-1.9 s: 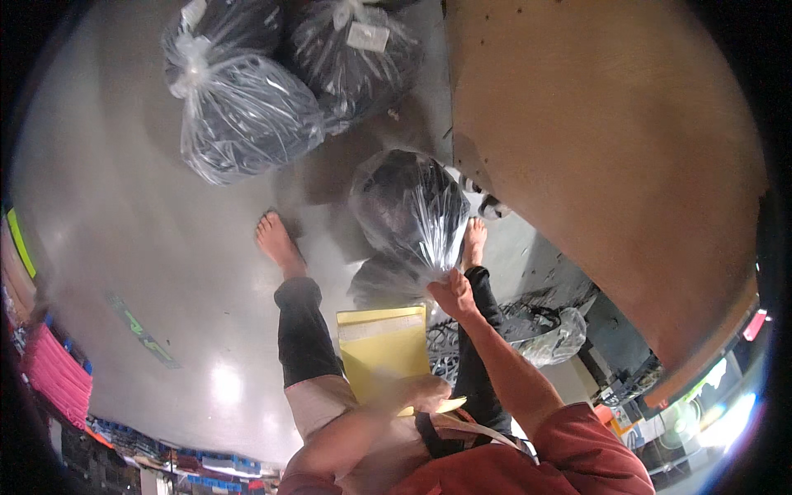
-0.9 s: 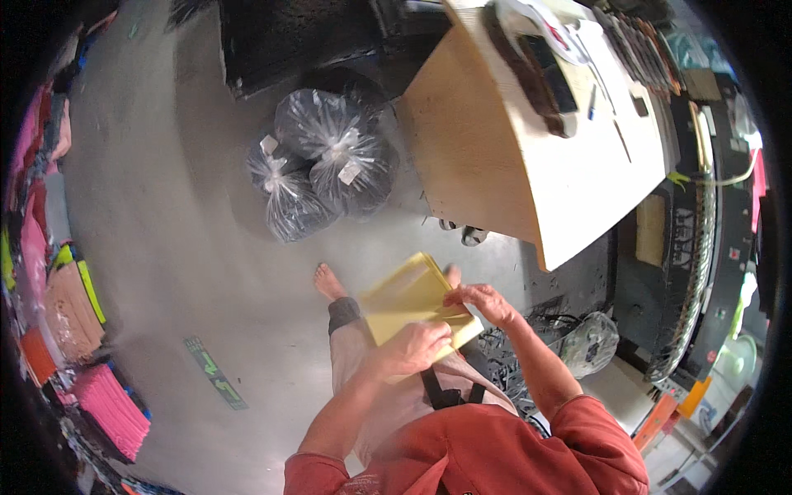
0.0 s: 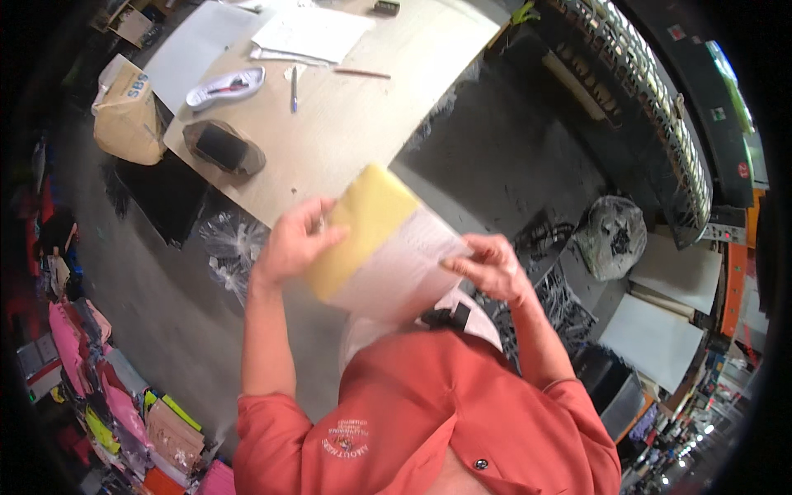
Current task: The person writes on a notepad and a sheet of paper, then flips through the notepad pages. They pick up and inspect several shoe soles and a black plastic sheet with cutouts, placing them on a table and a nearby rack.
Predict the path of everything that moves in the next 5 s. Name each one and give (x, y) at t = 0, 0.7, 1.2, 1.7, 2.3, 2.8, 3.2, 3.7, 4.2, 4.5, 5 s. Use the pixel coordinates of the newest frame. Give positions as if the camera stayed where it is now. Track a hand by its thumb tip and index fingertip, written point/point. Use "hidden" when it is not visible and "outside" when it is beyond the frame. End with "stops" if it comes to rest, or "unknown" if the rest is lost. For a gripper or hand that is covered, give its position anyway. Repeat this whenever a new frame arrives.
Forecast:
yellow-backed label sheet: (386, 247) (352, 157) (384, 111) (438, 66) (406, 47) (405, 73) (408, 75) (367, 44) (354, 72) (363, 82) (342, 105)
thin red-brown tool: (361, 73) (361, 73) (361, 73) (355, 86) (290, 108) (273, 89) (260, 75) (244, 59) (232, 50) (232, 50) hidden
blue ballpoint pen: (293, 89) (293, 89) (293, 89) (293, 89) (293, 89) (278, 73) (245, 55) (241, 75) (227, 73) (227, 73) hidden
left hand: (343, 229)/(347, 212) (291, 143)/(289, 135) (285, 113)/(280, 120) (343, 82)/(341, 95) (269, 101)/(269, 108) (286, 91)/(278, 95) (237, 74)/(239, 71) (233, 87)/(232, 77) (310, 98)/(326, 96) (333, 82)/(328, 80) (290, 106)/(281, 112)
right hand: (446, 264)/(443, 254) (400, 143)/(402, 142) (413, 83)/(410, 92) (474, 57)/(474, 59) (445, 38)/(444, 39) (442, 62)/(439, 63) (449, 68)/(445, 68) (401, 32)/(403, 29) (371, 25)/(368, 29) (409, 59)/(414, 64) (394, 66)/(388, 59)

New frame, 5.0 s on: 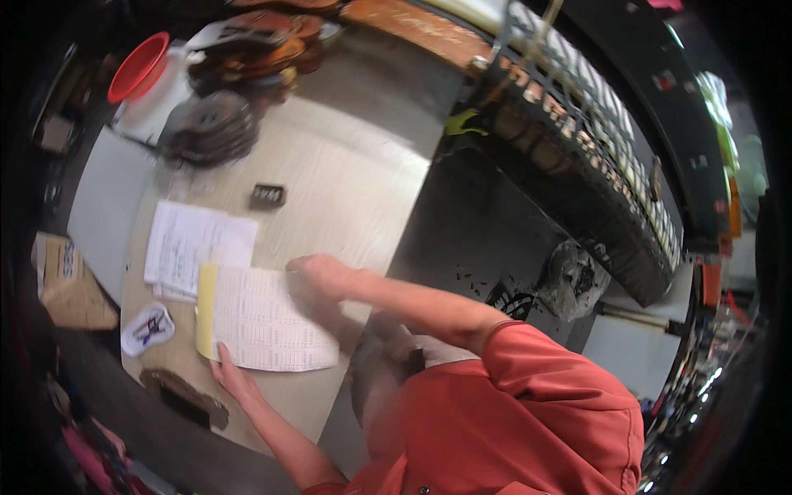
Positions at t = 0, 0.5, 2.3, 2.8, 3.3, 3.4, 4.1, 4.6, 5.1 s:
metal sole-shaped cutting die: hidden (665, 186) (654, 174) (658, 168) (646, 137) (640, 138) (616, 130) (481, 179) (377, 178)
left hand: (219, 347)/(212, 341) (252, 332)/(231, 329) unknown
right hand: (302, 291)/(293, 271) (435, 306)/(433, 298) (636, 186)/(652, 183) (656, 186)/(647, 176) (644, 151)/(619, 138) (642, 151)/(618, 138) (631, 136)/(608, 127) (499, 207)/(463, 174) (352, 99)/(336, 82)

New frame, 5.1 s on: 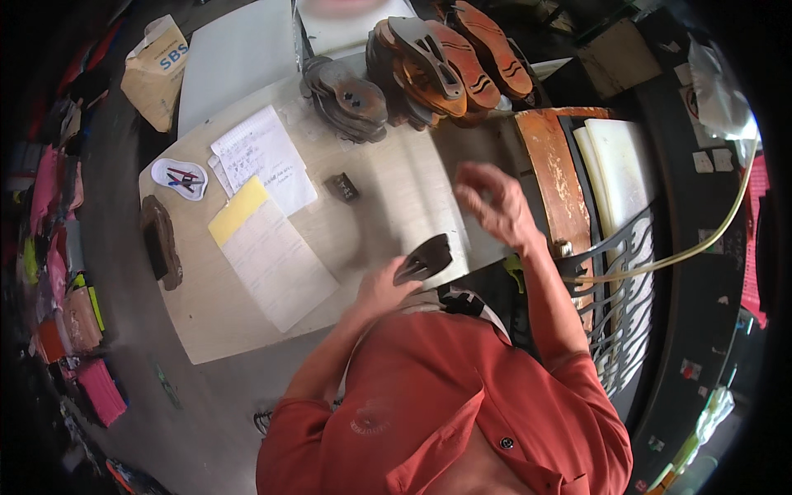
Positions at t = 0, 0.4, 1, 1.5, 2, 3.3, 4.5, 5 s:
metal sole-shaped cutting die: (421, 262) (396, 235) (403, 235) stops
metal sole-shaped cutting die: (427, 56) (417, 45) (426, 44) (439, 38) (496, 104) (488, 101) (425, 53) (449, 76)
metal sole-shaped cutting die: hidden hidden hidden (419, 50) (419, 50) (407, 56) (408, 85) (428, 96)
left hand: (419, 284)/(405, 257) (395, 257)/(384, 232) (399, 259)/(390, 234) (399, 257)/(390, 231) (408, 247)/(395, 220) (415, 59)/(400, 41) (393, 98)/(418, 81) (421, 118)/(434, 94)
right hand: (458, 196)/(461, 170) (426, 78)/(449, 55) (435, 73)/(445, 55) (450, 69)/(461, 56) (492, 138)/(498, 124) (489, 144)/(503, 128) (440, 94)/(452, 69) (470, 80)/(462, 76)

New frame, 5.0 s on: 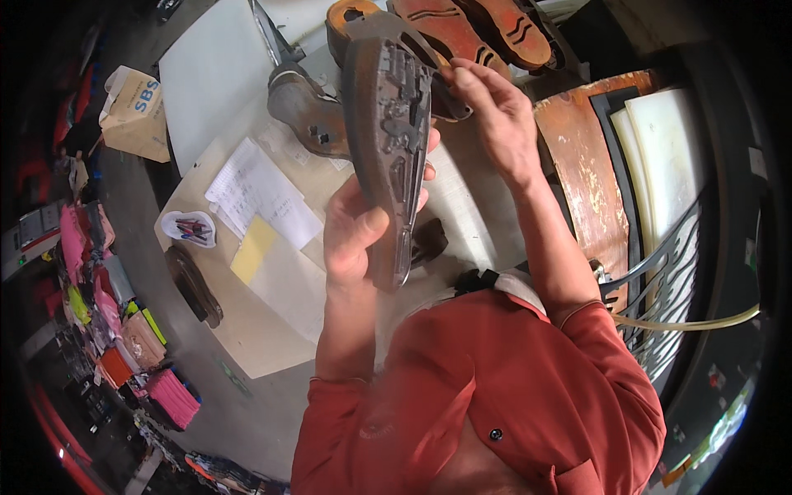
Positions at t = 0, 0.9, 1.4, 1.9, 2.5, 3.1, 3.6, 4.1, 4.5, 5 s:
metal sole-shaped cutting die: (426, 244) (426, 244) (426, 244) (419, 237) (467, 253) stops
metal sole-shaped cutting die: (390, 155) (470, 301) (547, 302) (566, 304) (575, 301) (576, 295) (571, 280) (560, 269) (560, 281) (559, 296)
small black cutout scrap: hidden hidden (525, 273) (525, 273) (525, 273) (525, 273) (510, 269) (504, 265) (502, 274) (505, 304)
left hand: (378, 215)/(402, 138) (437, 324)/(483, 257) (397, 240)/(380, 215) (417, 252)/(398, 220) (451, 261)/(436, 235) (528, 335)/(544, 319) (536, 316)/(539, 300) (519, 288)/(514, 283) (513, 291)/(509, 286) (513, 329)/(513, 323)
right hand: (459, 80)/(450, 66) (494, 319)/(487, 258) (575, 310)/(511, 307) (611, 312)/(529, 286) (636, 309)/(537, 264) (632, 315)/(543, 249) (626, 300)/(534, 239) (608, 293)/(522, 242) (604, 287)/(528, 266) (601, 302)/(526, 302)

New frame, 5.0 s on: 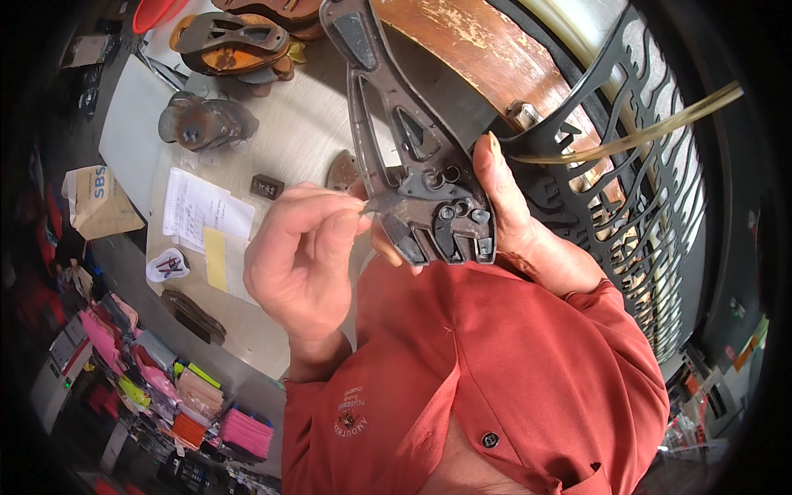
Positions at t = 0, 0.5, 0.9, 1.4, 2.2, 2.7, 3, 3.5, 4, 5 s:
metal sole-shaped cutting die: (344, 171) (344, 171) (344, 171) (344, 171) (344, 171) (344, 171) (344, 171) (344, 171) (344, 171) (336, 225)
metal sole-shaped cutting die: (415, 142) (450, 160) (467, 165) (465, 155) (462, 144) (465, 146) (469, 159) (490, 214) (524, 238) (565, 261)
small black cutout scrap: (396, 194) (403, 195) (411, 195) (422, 196) (282, 178) (328, 173) (322, 195) (394, 182) hidden hidden
left hand: (355, 212)/(345, 203) (433, 216)/(440, 190) (441, 206)/(458, 195) (345, 192)/(334, 179) (281, 191)/(277, 164) (319, 181)/(326, 163) (324, 193)/(328, 187) (399, 183)/(401, 178) (474, 230)/(474, 212) (318, 174)/(304, 173)
right hand: (491, 121)/(372, 171) (508, 176)/(415, 201) (527, 169)/(427, 184) (535, 142)/(415, 168) (524, 134)/(416, 141) (531, 130)/(412, 153) (519, 169)/(434, 179) (516, 236)/(464, 226) (551, 286)/(492, 269) (590, 307)/(537, 266)

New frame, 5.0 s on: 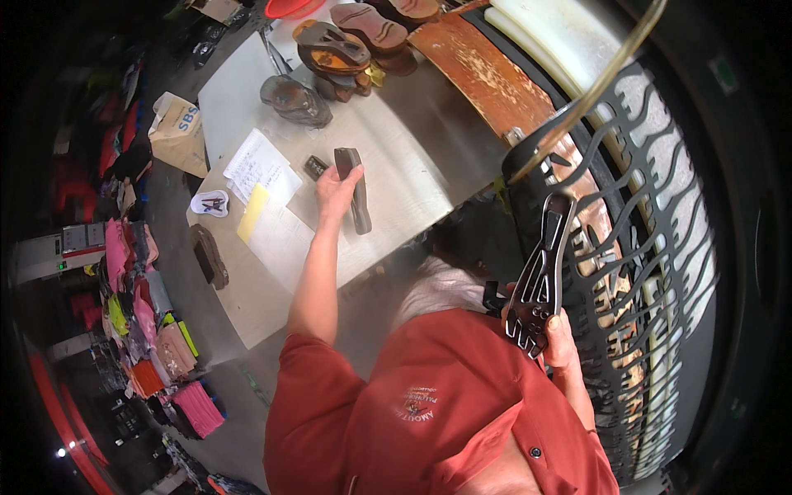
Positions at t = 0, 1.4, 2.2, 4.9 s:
metal sole-shaped cutting die: (353, 188) (358, 3) (375, 17) hidden
metal sole-shaped cutting die: (540, 278) (473, 207) (455, 199) (688, 338)
left hand: (360, 168)/(351, 168) (353, 17)/outside (363, 32)/(379, 14) unknown
right hand: (554, 322)/(516, 289) (472, 237)/(449, 253) (429, 258)/(446, 221) (677, 352)/(692, 360)

